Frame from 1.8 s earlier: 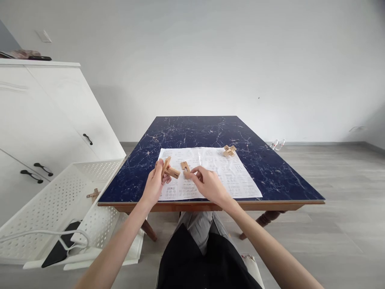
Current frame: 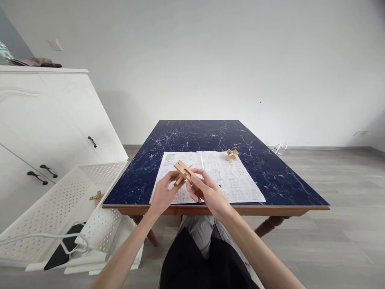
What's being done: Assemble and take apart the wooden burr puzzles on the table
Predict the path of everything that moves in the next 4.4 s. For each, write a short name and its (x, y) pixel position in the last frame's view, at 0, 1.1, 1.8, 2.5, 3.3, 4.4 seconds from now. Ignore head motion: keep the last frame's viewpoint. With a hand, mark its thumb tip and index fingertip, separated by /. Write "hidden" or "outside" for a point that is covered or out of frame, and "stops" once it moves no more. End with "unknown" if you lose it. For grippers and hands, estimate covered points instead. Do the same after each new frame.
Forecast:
brown wooden cross puzzle: (182, 177) (190, 190) (192, 192) (197, 188) (240, 166) (240, 164)
flat slotted brown wooden piece: (184, 170) (186, 192) (189, 191) (195, 187) (242, 166) (242, 164)
left hand: (185, 181)/(184, 176) (189, 200)/(192, 173) (192, 199)/(194, 176) (201, 211)/(200, 172) (166, 182)/(164, 171) (164, 181)/(161, 172)
right hand: (191, 174)/(190, 174) (196, 190)/(191, 180) (200, 189)/(194, 179) (206, 185)/(198, 177) (242, 164)/(249, 161) (234, 171)/(245, 165)

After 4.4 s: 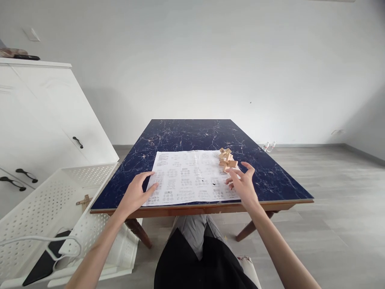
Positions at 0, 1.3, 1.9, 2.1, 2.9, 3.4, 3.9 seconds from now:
pale wooden burr puzzle: (225, 153) (225, 153) (225, 153) (225, 153) (203, 154) (198, 163) (202, 172)
left hand: (158, 183)/(155, 174) (157, 182)/(152, 170) (198, 160)/(200, 155) (220, 152)/(217, 148) (201, 148)/(201, 151) (195, 154)/(195, 160) (201, 169)/(202, 163)
right hand: (228, 170)/(238, 164) (215, 166)/(216, 165) (216, 164)/(217, 163) (215, 165)/(215, 165) (211, 166)/(208, 173) (206, 166)/(204, 166) (207, 169)/(203, 173)

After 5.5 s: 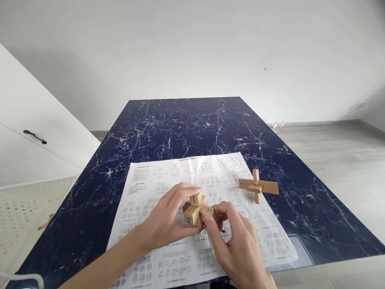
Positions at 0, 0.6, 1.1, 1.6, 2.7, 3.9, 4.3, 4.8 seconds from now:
pale wooden burr puzzle: (198, 210) (202, 209) (201, 209) (204, 209) (230, 198) (181, 179) (184, 177) (184, 182)
pale notched wooden piece: hidden hidden hidden (199, 208) (160, 167) (158, 164) stops
left hand: (206, 225)/(203, 193) (210, 255)/(207, 186) (210, 239)/(210, 197) (208, 233)/(207, 197) (167, 172)/(160, 160) (189, 192)/(181, 164) (191, 190)/(185, 169) (191, 196)/(189, 178)
right hand: (206, 215)/(211, 222) (212, 214)/(213, 223) (212, 215)/(211, 219) (217, 211)/(213, 213) (244, 200)/(238, 214) (188, 174)/(193, 189) (192, 176)/(192, 179) (198, 187)/(193, 180)

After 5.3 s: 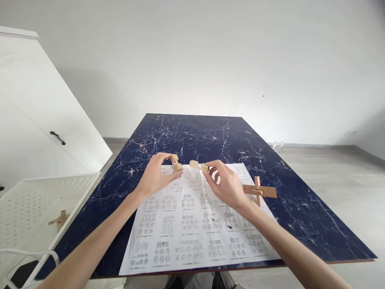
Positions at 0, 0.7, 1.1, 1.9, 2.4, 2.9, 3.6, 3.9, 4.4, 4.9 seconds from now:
brown wooden cross puzzle: (259, 191) (259, 191) (259, 191) (259, 191) (259, 191) (259, 191) (240, 178) (207, 178) (198, 189) (199, 189)
flat slotted brown wooden piece: (260, 191) (260, 191) (260, 191) (260, 191) (260, 191) (260, 191) (240, 178) (208, 176) (197, 187) (198, 187)
pale wooden burr puzzle: (176, 163) (173, 171) (177, 171) (164, 169) (153, 171) (151, 173) stops
pale notched wooden piece: (174, 167) (168, 171) (172, 173) hidden hidden (144, 178) stops
left hand: (184, 173)/(176, 159) (175, 183)/(169, 161) (187, 181)/(179, 158) (177, 176)/(167, 159) (167, 175)/(155, 161) (140, 148)/(142, 146) (192, 178)/(191, 177) (203, 203)/(196, 163) (201, 205)/(198, 173) (201, 204)/(199, 171)
right hand: (204, 172)/(205, 168) (185, 182)/(179, 171) (230, 219)/(222, 202) (267, 229)/(257, 218) (279, 231)/(271, 221) (298, 202)/(292, 194) (249, 183)/(248, 182) (216, 175)/(217, 180) (206, 188)/(205, 189) (207, 186)/(206, 187)

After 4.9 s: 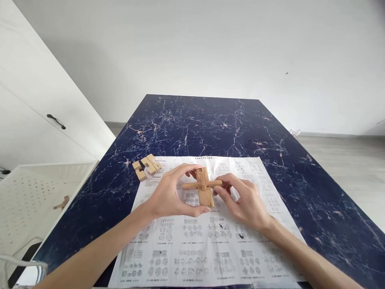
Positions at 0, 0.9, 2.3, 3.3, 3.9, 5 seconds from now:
brown wooden cross puzzle: (204, 187) (203, 187) (200, 186) (193, 176) (198, 186) (266, 287)
flat slotted brown wooden piece: (203, 185) (202, 184) (208, 192) (197, 180) (202, 190) outside
left hand: (207, 210)/(205, 168) (206, 209)/(203, 169) (200, 175)/(206, 182) (192, 166)/(193, 172) (199, 173)/(195, 187) unknown
right hand: (216, 187)/(213, 188) (216, 186)/(214, 187) (215, 193)/(211, 194) (219, 196)/(225, 163) (215, 198)/(211, 182) outside

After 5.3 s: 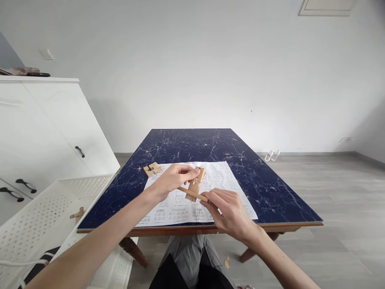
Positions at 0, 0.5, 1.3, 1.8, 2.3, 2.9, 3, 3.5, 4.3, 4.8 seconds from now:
brown wooden cross puzzle: (196, 184) (196, 184) (195, 174) (195, 174) (190, 166) (193, 176) (194, 176) (197, 179) (145, 188) (147, 174)
flat slotted brown wooden piece: (194, 194) (195, 194) (193, 188) (190, 189) (207, 178) (205, 182) (205, 182) (202, 180) (148, 187) (149, 172)
left hand: (204, 170)/(198, 182) (205, 173)/(200, 184) (199, 164)/(197, 175) (202, 166)/(199, 175) (196, 157)/(191, 166) (196, 167)/(194, 166) (199, 168)/(199, 166) (208, 192)/(209, 174) (158, 190)/(146, 183) (159, 173)/(145, 169)
right hand: (204, 199)/(203, 205) (203, 200)/(203, 204) (201, 193)/(197, 193) (200, 192)/(197, 194) (215, 178)/(218, 189) (207, 173)/(217, 183) (208, 172)/(217, 182) (212, 171)/(218, 180) (212, 172)/(220, 183) (213, 173)/(219, 183)

